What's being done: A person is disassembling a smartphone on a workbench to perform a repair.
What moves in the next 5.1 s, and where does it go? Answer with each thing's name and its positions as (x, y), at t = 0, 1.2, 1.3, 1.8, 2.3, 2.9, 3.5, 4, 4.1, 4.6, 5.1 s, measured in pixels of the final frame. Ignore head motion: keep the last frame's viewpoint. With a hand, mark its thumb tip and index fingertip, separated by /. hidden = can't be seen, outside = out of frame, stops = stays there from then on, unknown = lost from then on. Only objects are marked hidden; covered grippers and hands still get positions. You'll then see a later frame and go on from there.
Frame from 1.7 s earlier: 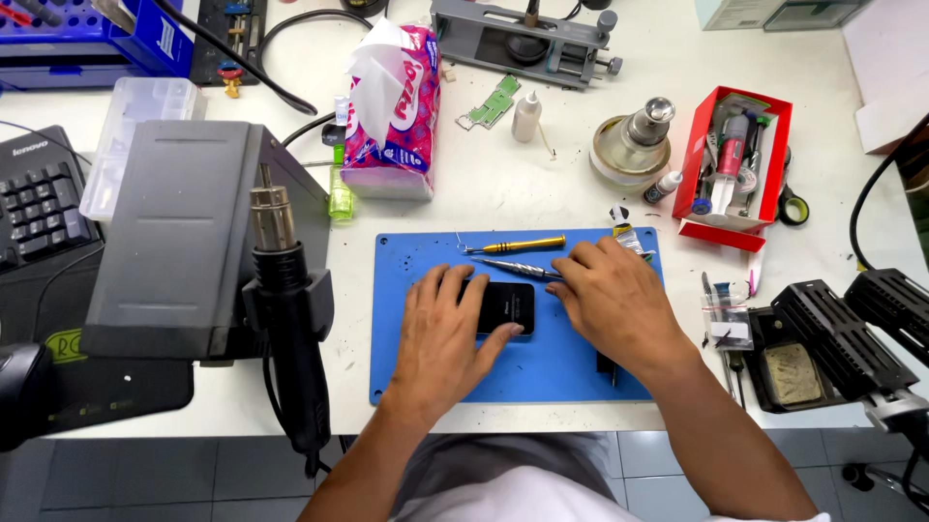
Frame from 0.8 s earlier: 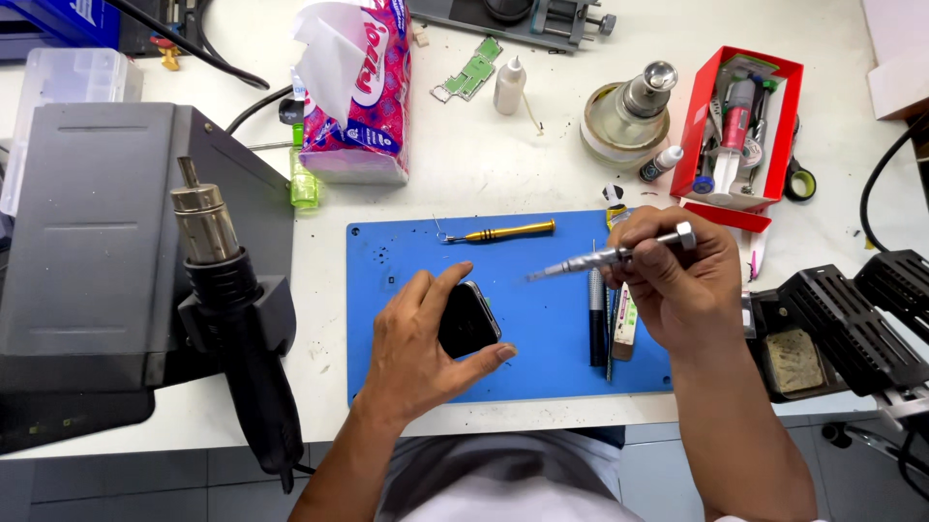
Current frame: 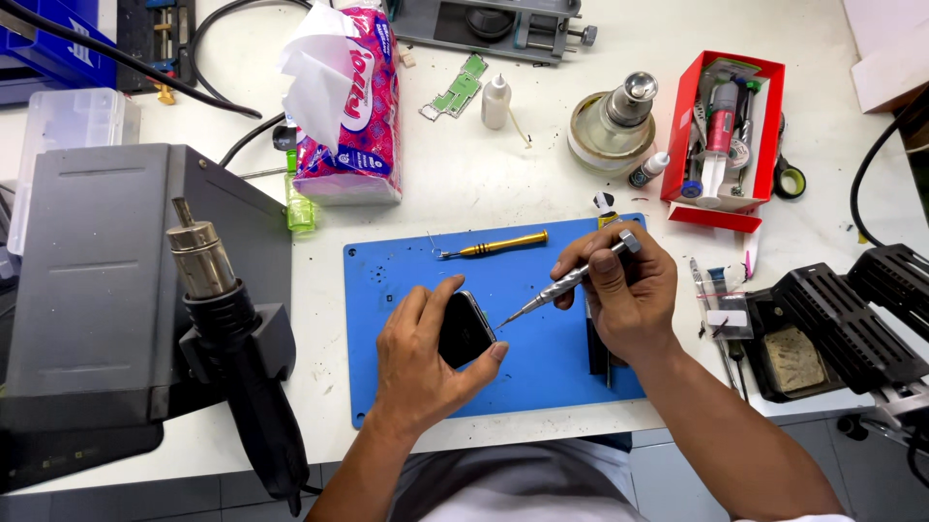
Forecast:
black smartphone: (457, 332) (439, 338) (430, 331) (431, 338) (430, 330) (431, 331) (431, 335) (437, 339) (433, 339) stops
silver precision screwdriver: (573, 278) (547, 283) (544, 285) (545, 318) (545, 330) (545, 336) (545, 340) (549, 345) (547, 345) stops
left hand: (503, 345)/(461, 281) (489, 360)/(445, 286) (473, 350)/(449, 279) (446, 338)/(456, 286) (460, 328)/(448, 273) (461, 327)/(444, 274) (460, 329)/(445, 276) (457, 334)/(454, 284) (457, 335)/(457, 285) (454, 333)/(448, 281) (448, 334)/(450, 279)
right hand: (604, 248)/(591, 259) (562, 280)/(585, 224) (547, 293)/(565, 230) (536, 328)/(532, 301) (547, 336)/(543, 305) (544, 342)/(538, 310) (546, 345)/(538, 314) (543, 346)/(536, 314) (540, 347)/(532, 320) (545, 350)/(541, 326) (545, 358)/(540, 334)

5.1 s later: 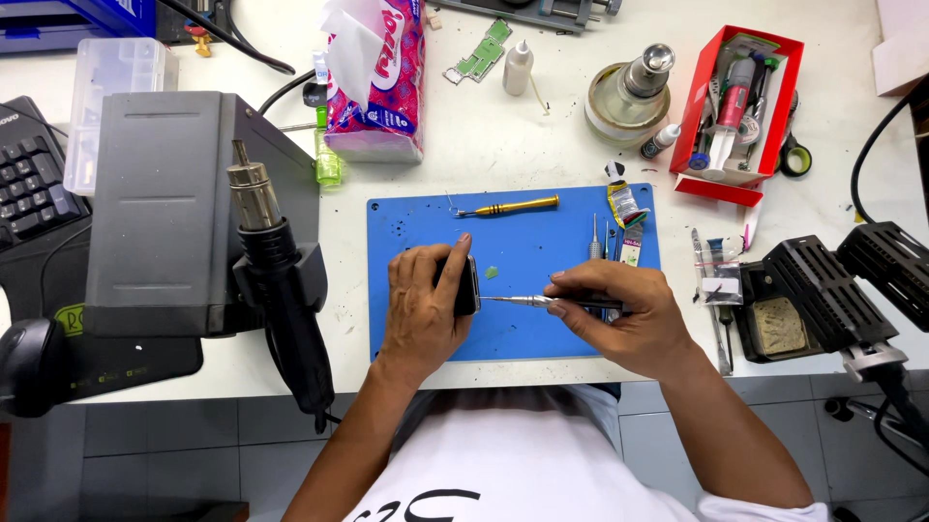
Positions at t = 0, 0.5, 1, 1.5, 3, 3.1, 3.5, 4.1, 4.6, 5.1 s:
left hand: (466, 287)/(472, 234) (466, 292)/(479, 240) (464, 293)/(485, 244) (462, 293)/(483, 242) (464, 293)/(480, 244) (465, 293)/(482, 244) (464, 293)/(482, 244) (466, 294)/(481, 242) (496, 312)/(473, 235) (498, 310)/(474, 242)
right hand: (556, 306)/(554, 284) (554, 296)/(540, 284) (550, 304)/(541, 300) (562, 286)/(547, 256) (570, 276)/(550, 268) (564, 289)/(547, 273) (562, 283)/(549, 284) (549, 298)/(545, 282) (544, 296)/(543, 284) (542, 295)/(539, 282)

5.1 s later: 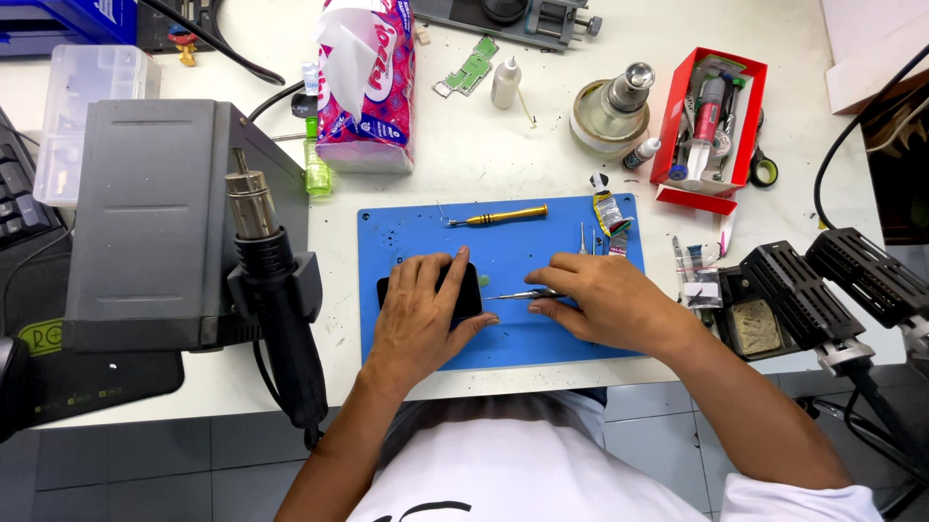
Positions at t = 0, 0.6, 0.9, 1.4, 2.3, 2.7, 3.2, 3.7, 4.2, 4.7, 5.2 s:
silver precision screwdriver: (547, 294) (547, 312) (557, 281) (515, 288) (540, 256) (541, 274) (534, 281) stops
right hand: (536, 301)/(532, 288) (532, 291)/(530, 288) (524, 309)/(521, 269) (488, 295)/(483, 301) (533, 266)/(524, 254) (531, 273)/(526, 268) (522, 282)/(512, 278) stops

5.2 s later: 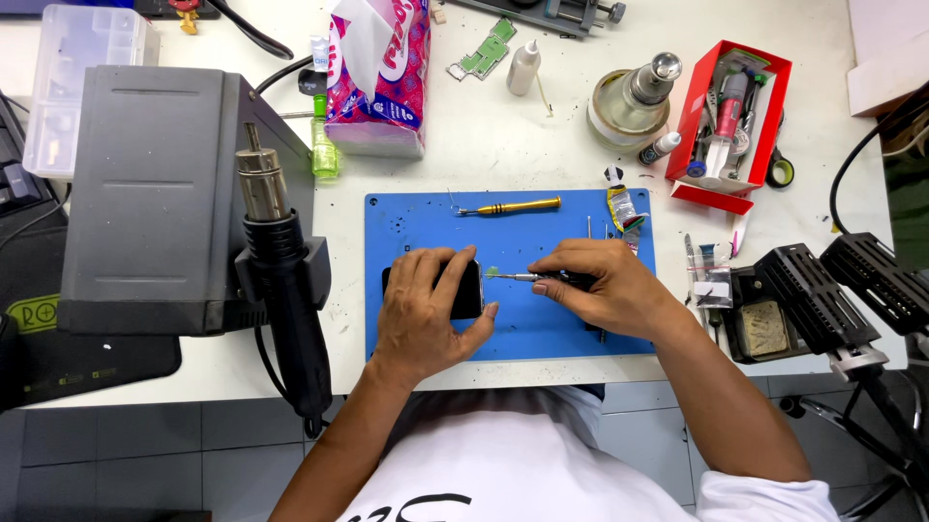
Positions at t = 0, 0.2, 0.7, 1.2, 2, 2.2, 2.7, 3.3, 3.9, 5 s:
black smartphone: (437, 290) (438, 290) (437, 291) (438, 290) (438, 293) (436, 291) (441, 292) (456, 295) stops
silver precision screwdriver: (549, 277) (548, 279) (549, 278) (549, 277) (539, 280) (546, 270) (519, 280) (516, 294) (523, 290) (528, 279)
left hand: (488, 306)/(475, 251) (489, 306)/(476, 251) (490, 307)/(476, 252) (489, 307)/(478, 252) (491, 307)/(481, 255) (490, 306)/(478, 253) (498, 307)/(485, 250) (506, 331)/(485, 261) (495, 279)/(481, 247) (489, 323)/(486, 250)
right hand: (536, 279)/(526, 275) (537, 277)/(525, 275) (538, 276)/(526, 275) (542, 275)/(528, 276) (530, 281)/(524, 275) (531, 277)/(524, 264) (500, 276)/(489, 273) (499, 280)/(506, 286) (505, 283)/(510, 288) (502, 282)/(503, 285)

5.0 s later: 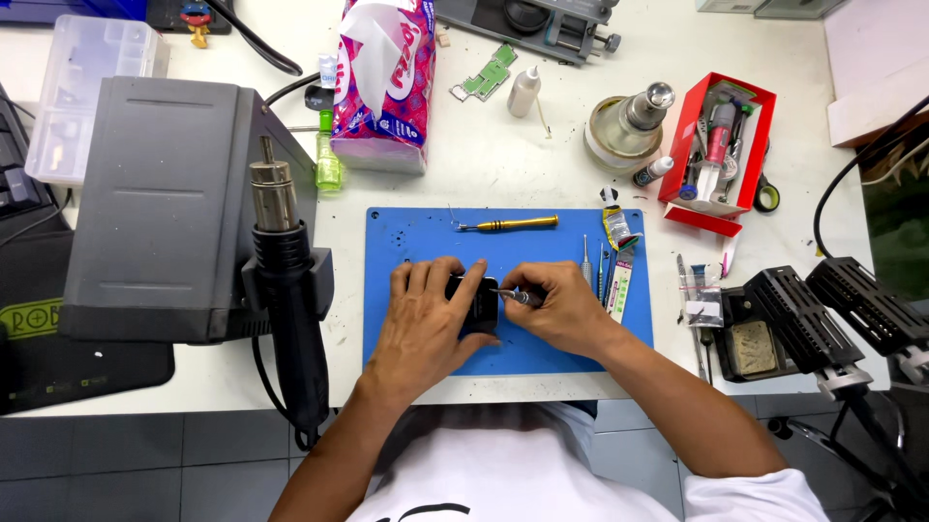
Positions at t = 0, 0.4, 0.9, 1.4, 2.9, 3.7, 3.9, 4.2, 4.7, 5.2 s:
black smartphone: (457, 304) (454, 293) (455, 301) (460, 301) (441, 274) (485, 270) (485, 275) (487, 278) (457, 269) (453, 274)
silver precision screwdriver: (525, 296) (527, 292) (543, 271) (539, 261) (501, 286) hidden hidden hidden (528, 269) (528, 269)
black phone back cover: hidden hidden hidden hidden hidden (485, 270) (485, 275) (487, 278) (459, 268) (455, 270)
left hand: (486, 338)/(484, 266) (494, 316)/(484, 269) (499, 324)/(489, 279) (494, 325)/(482, 274) (464, 271)/(424, 216) (473, 249)/(463, 212) (475, 251)/(471, 224) (478, 245)/(493, 248) (420, 235)/(440, 200) (410, 233)/(436, 198)
right hand: (500, 298)/(501, 301) (508, 283)/(506, 287) (534, 271)/(535, 262) (539, 267)/(529, 259) (503, 288)/(497, 275) (493, 280)/(488, 221) (492, 278)/(483, 232) (493, 278)/(482, 229) (452, 339)/(446, 258) (455, 344)/(446, 278)

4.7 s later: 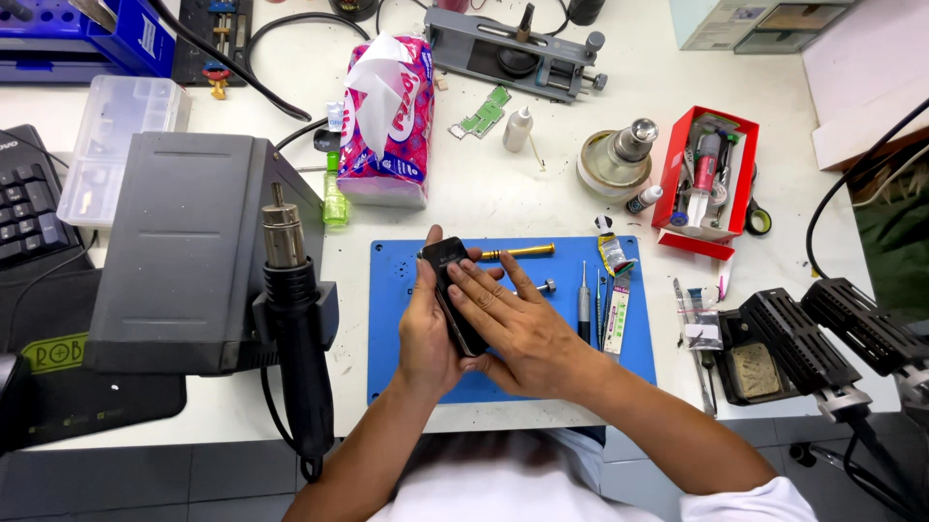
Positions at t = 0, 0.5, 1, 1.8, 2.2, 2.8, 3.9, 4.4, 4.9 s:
black smartphone: (457, 297) (454, 301) (464, 307) (433, 297) (425, 299) (436, 293) (445, 298) (448, 350) (421, 323)
black phone back cover: (459, 296) (455, 298) (521, 268) (516, 243) (498, 249) (532, 245) (572, 228) (408, 300) hidden
left hand: (421, 265)/(441, 231) (412, 264)/(436, 230) (422, 267)/(452, 239) (383, 267)/(413, 232) (381, 273)/(399, 236) (407, 271)/(417, 236) (428, 277)/(446, 257) (423, 320)/(448, 291) (393, 295)/(423, 278)
right hand: (453, 365)/(446, 286) (457, 369)/(446, 305) (559, 298)/(527, 268) (526, 273)/(517, 258) (503, 286)/(491, 274) (549, 267)/(543, 263) (589, 253)/(585, 227) (464, 310)/(441, 289) (459, 338)/(446, 342)

